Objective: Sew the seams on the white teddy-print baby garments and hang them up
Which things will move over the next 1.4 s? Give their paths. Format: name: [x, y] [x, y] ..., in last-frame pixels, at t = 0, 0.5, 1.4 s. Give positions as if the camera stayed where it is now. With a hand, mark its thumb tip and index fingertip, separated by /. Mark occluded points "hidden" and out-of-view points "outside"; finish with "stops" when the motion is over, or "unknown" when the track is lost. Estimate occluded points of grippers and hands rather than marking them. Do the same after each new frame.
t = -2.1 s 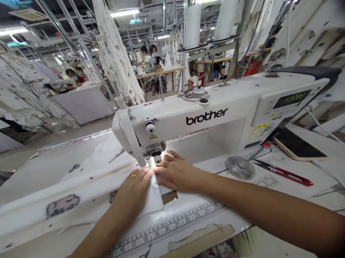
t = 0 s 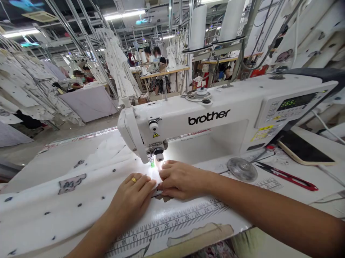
right hand: [162, 196]/[164, 192] [164, 194]/[165, 192] [161, 186]/[158, 182]

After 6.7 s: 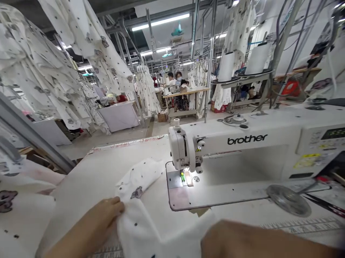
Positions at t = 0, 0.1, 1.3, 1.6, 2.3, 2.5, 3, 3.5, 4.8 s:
small ruffled teddy-print fabric piece: hidden [144, 213] [156, 186] [156, 185] [154, 187] [153, 185] [159, 176] [166, 179] [152, 188]
red thread snips: [330, 206] [330, 206] [330, 206] [330, 206] [330, 206] [330, 206] [330, 206] hidden [243, 182]

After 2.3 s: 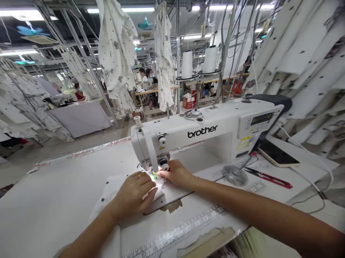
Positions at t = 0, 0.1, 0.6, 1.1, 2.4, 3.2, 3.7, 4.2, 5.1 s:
small ruffled teddy-print fabric piece: [120, 197] [116, 197] [124, 184] [132, 185] [117, 199] [118, 198] [118, 197] [118, 198] [121, 197]
red thread snips: [271, 178] [271, 178] [271, 178] hidden [203, 170] [261, 174] stops
left hand: [153, 188]/[156, 191] [152, 187]/[156, 190] [145, 189]/[153, 184] [156, 194]/[162, 195] [149, 182]/[153, 186] [149, 177]/[142, 185] [148, 177]/[142, 184] [148, 178]/[149, 184] [148, 177]/[151, 182]
right hand: [157, 174]/[161, 177] [159, 180]/[159, 182] [159, 190]/[155, 193] [248, 177]/[241, 168] [200, 171]/[194, 163] unknown

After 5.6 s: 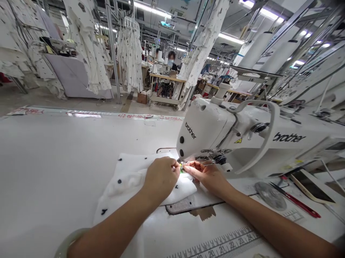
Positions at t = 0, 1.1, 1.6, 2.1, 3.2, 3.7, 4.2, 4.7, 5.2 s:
small ruffled teddy-print fabric piece: [137, 183] [137, 183] [136, 183] [143, 185] [152, 183] [149, 180] [153, 183] [154, 177] [148, 170]
left hand: [175, 168]/[174, 176] [174, 168]/[178, 175] [174, 168]/[178, 171] [172, 170]/[179, 175] [177, 187]/[190, 182] [174, 181]/[188, 179] [176, 188]/[192, 183] [173, 189]/[193, 186] [165, 173]/[183, 174]

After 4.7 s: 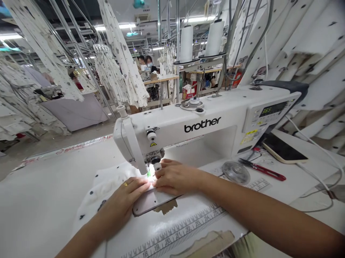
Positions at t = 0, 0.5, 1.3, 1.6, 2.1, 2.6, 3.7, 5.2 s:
small ruffled teddy-print fabric piece: [111, 190] [110, 184] [109, 185] [95, 221] [91, 227] [94, 222] [100, 208] [104, 198]
left hand: [134, 194]/[152, 187] [132, 182]/[149, 177] [134, 178]/[145, 173] [110, 163]/[115, 158] [137, 194]/[134, 199] [133, 205]/[150, 192] [135, 194]/[152, 180] [134, 189]/[149, 181]
right hand: [158, 190]/[158, 189] [155, 183]/[157, 181] [155, 181]/[156, 181] [154, 184]/[150, 182] [159, 226]/[155, 222] [157, 217]/[160, 214] [155, 191]/[153, 187] [156, 195]/[153, 187]

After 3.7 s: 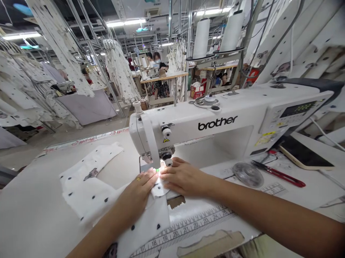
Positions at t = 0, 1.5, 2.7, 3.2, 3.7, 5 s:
small ruffled teddy-print fabric piece: [113, 197] [117, 188] [111, 199] [142, 220] [145, 207] [143, 216]
left hand: [145, 187]/[160, 176] [143, 182]/[158, 176] [86, 197]/[85, 202] [148, 226]/[154, 203] [153, 196]/[150, 177] unknown
right hand: [165, 186]/[162, 182] [165, 189]/[162, 182] [165, 196]/[158, 189] [170, 239]/[156, 216] [165, 205]/[157, 190] [168, 197]/[155, 190]

